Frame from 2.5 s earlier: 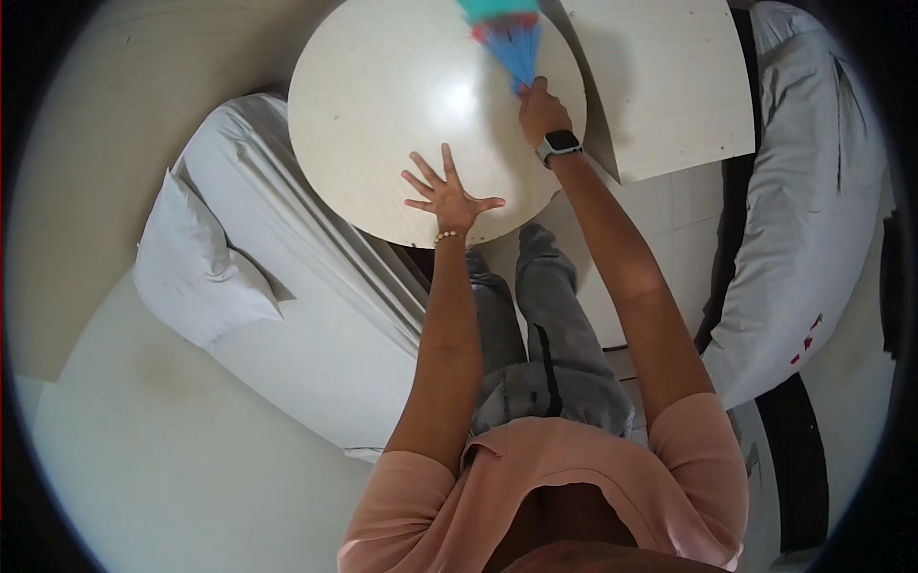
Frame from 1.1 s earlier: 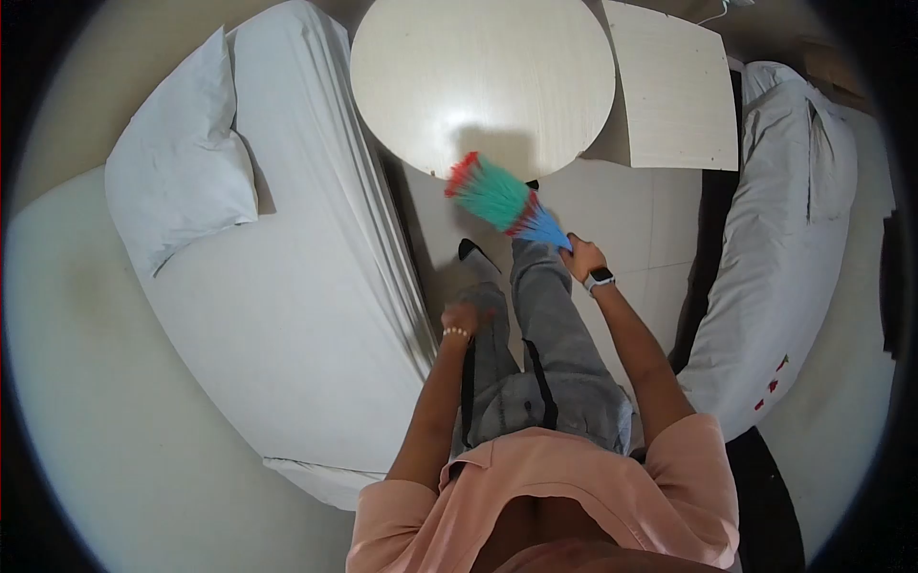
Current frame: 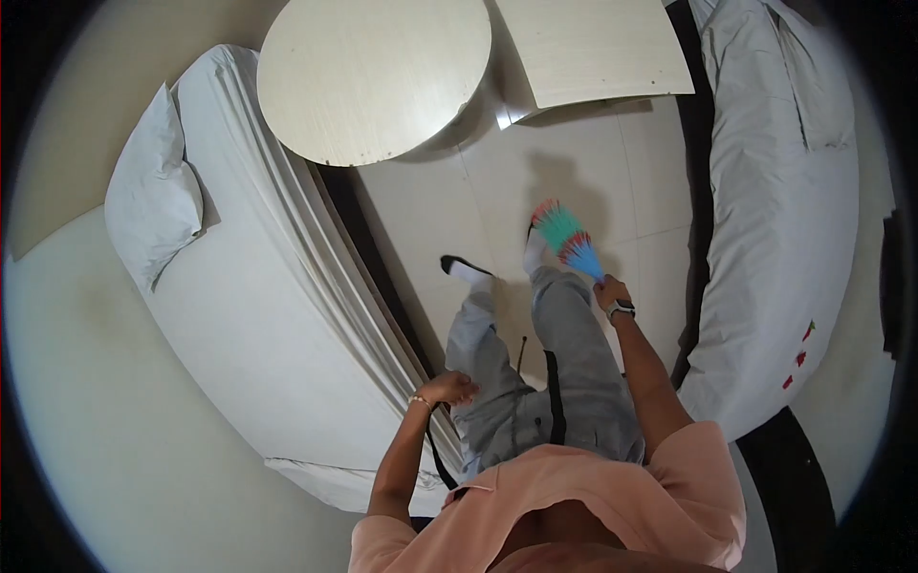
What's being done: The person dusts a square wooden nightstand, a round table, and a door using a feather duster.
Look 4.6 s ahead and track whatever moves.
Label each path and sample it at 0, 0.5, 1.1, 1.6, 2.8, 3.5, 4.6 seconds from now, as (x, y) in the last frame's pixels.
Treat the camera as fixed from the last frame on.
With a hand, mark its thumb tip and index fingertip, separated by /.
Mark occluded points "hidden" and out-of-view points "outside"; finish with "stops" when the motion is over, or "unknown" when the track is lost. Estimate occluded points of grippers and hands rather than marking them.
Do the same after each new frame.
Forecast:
green and blue feather duster: (571, 244) (478, 186) (421, 162) (476, 128) (470, 147) (452, 160) (441, 146)
left hand: (478, 388)/(470, 396) (491, 263)/(491, 239) (281, 203)/(264, 186) (277, 202)/(262, 186) (279, 201)/(263, 186) (280, 197)/(264, 183) (301, 205)/(291, 192)
right hand: (597, 283)/(604, 283) (512, 207)/(520, 204) (464, 165)/(466, 158) (490, 157)/(494, 154) (469, 177)/(464, 186) (465, 182)/(464, 191) (465, 170)/(470, 172)

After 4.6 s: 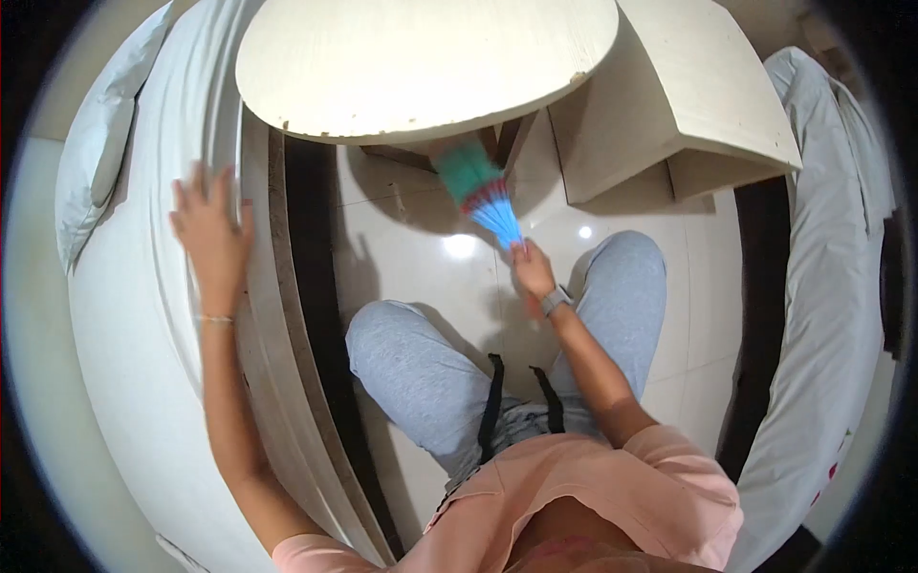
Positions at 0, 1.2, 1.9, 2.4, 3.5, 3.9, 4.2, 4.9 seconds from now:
green and blue feather duster: (485, 198) (505, 189) (418, 175) (367, 140) (406, 147) (425, 120) (437, 110) (512, 131)
left hand: (235, 203)/(225, 167) (168, 172)/(113, 187) (221, 161)/(169, 167) (214, 167)/(164, 172) (222, 163)/(167, 169) (224, 162)/(168, 166) (223, 157)/(172, 162) (220, 140)/(174, 145)
right hand: (513, 241)/(518, 248) (525, 231)/(527, 233) (441, 210)/(447, 208) (390, 184)/(396, 183) (444, 171)/(447, 163) (439, 157)/(447, 153) (452, 138)/(458, 134) (496, 161)/(503, 157)

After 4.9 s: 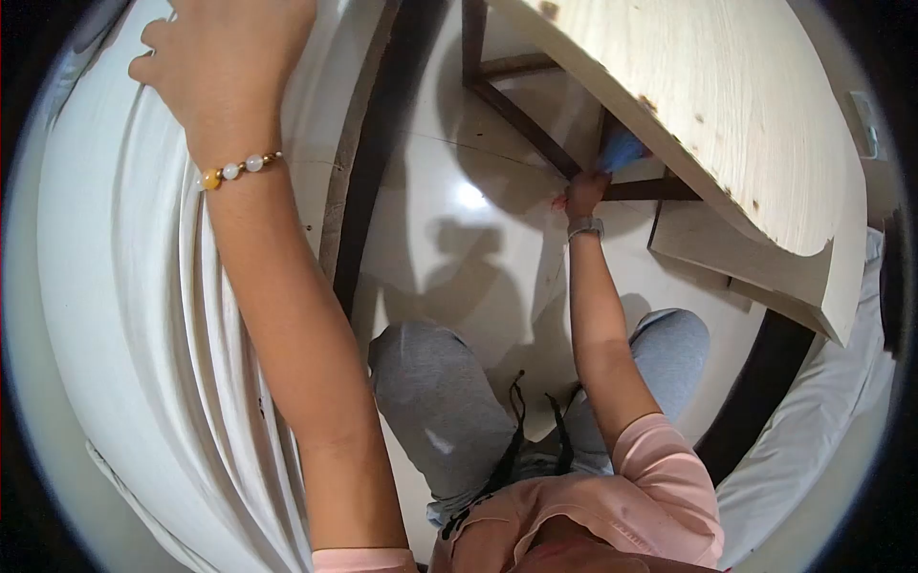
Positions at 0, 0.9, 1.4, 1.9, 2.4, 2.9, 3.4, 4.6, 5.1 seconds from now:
green and blue feather duster: (620, 148) (486, 69) (561, 158) (729, 266) (687, 305) (730, 299) (744, 256) (686, 285) (551, 236)
round wooden table: (710, 83) (710, 83) (710, 83) (710, 83) (710, 83) (710, 83) (724, 44) (706, 43) (661, 30)
left hand: outside outside outside outside outside outside (793, 199)/(706, 124) (770, 233)/(703, 169) (593, 130)/(542, 62)
right hand: (587, 168)/(595, 168) (503, 115)/(500, 119) (591, 149)/(544, 170) (717, 316)/(688, 332) (688, 382)/(667, 396) (722, 374)/(709, 365) (721, 340)/(705, 328) (667, 372)/(649, 359) (553, 339)/(543, 329)

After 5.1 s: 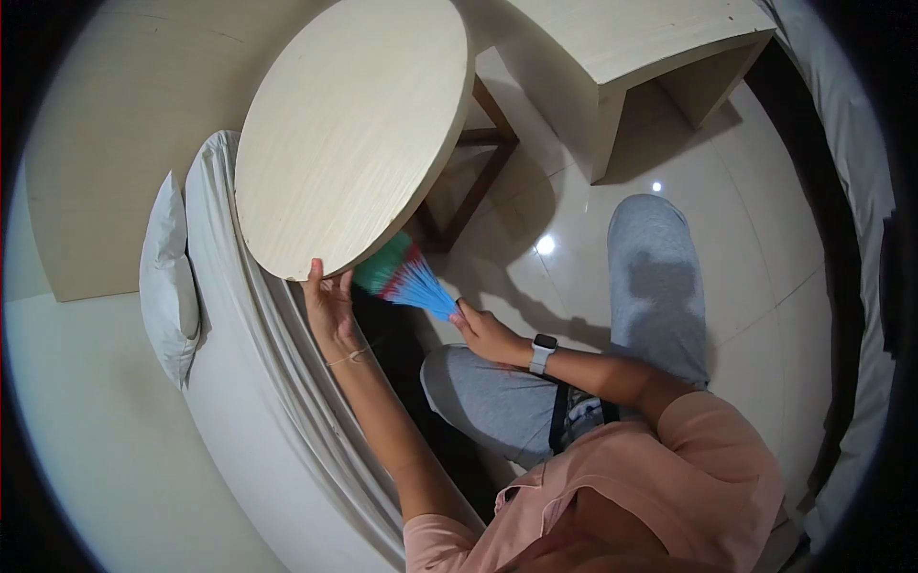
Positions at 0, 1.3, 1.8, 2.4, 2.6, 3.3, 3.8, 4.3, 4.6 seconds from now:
green and blue feather duster: (403, 272) (470, 242) (524, 173) (518, 143) (506, 158) (453, 271) (430, 253) (399, 288) (418, 297)
round wooden table: (354, 132) (361, 138) (359, 137) (356, 135) (356, 133) (354, 127) (344, 130) (337, 139) (338, 140)
right hand: (457, 315)/(460, 313) (502, 263)/(506, 268) (536, 209)/(538, 213) (543, 198)/(538, 206) (539, 204)/(537, 215) (528, 258)/(543, 255) (480, 269)/(490, 270) (450, 302)/(456, 293) (470, 331)/(463, 311)

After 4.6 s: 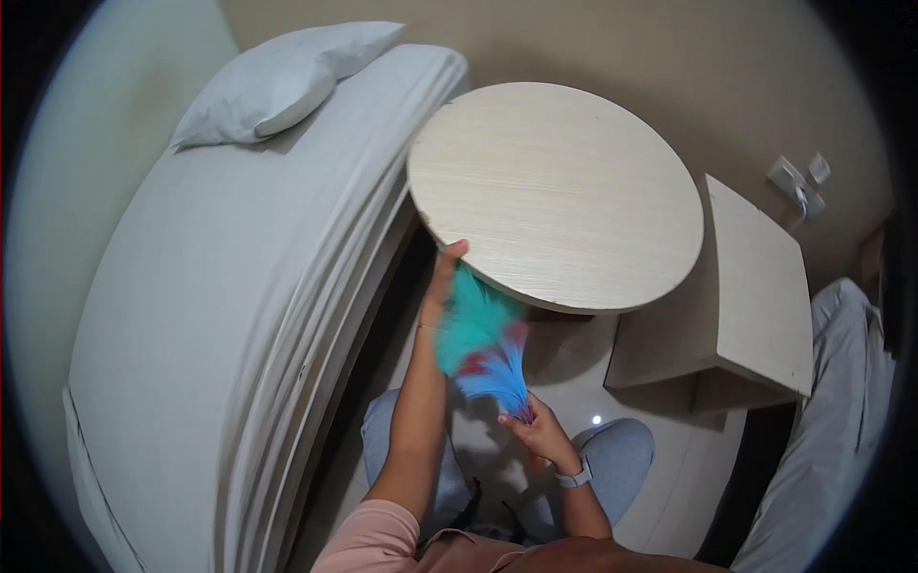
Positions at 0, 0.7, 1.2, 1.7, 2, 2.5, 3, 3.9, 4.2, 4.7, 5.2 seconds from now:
green and blue feather duster: (489, 354) (512, 412) (486, 458) (645, 514) outside outside hidden hidden hidden hidden hidden
round wooden table: (555, 195) (575, 200) (574, 179) (580, 167) stops
left hand: (460, 243)/(474, 229) (459, 239)/(458, 213) (438, 252)/(458, 254) (518, 347)/(490, 335) (349, 481)/(356, 447) (259, 525)/(262, 520) outside/(448, 565) unknown
right hand: (506, 415)/(507, 395) (548, 451)/(550, 445) (529, 444)/(526, 441) (620, 449)/(615, 439) (643, 557)/(639, 544) outside unknown

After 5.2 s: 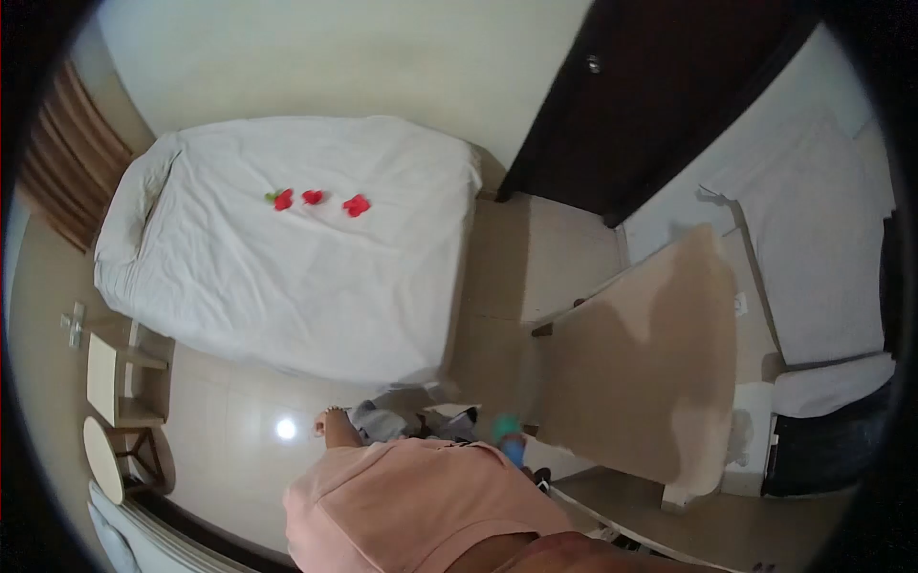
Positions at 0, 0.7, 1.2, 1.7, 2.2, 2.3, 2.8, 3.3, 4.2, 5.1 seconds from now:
green and blue feather duster: (511, 438) (544, 293) (569, 268) (584, 214) (587, 245) (594, 250) (583, 251) (604, 251) (687, 163) outside
left hand: (346, 420)/(339, 411) (452, 321)/(445, 323) (488, 213)/(484, 216) (478, 221)/(473, 225) (521, 216)/(514, 220) (511, 206)/(507, 210) (551, 109)/(552, 110) (509, 184)/(504, 187) (570, 71)/(568, 65) (596, 26)/(593, 13)
right hand: (520, 459)/(521, 467) (567, 327)/(569, 334) (549, 256)/(544, 251) (568, 202)/(565, 197) (598, 281)/(598, 283) (601, 283)/(601, 286) (589, 267)/(589, 272) (608, 271)/(611, 274) (676, 172)/(672, 174) outside

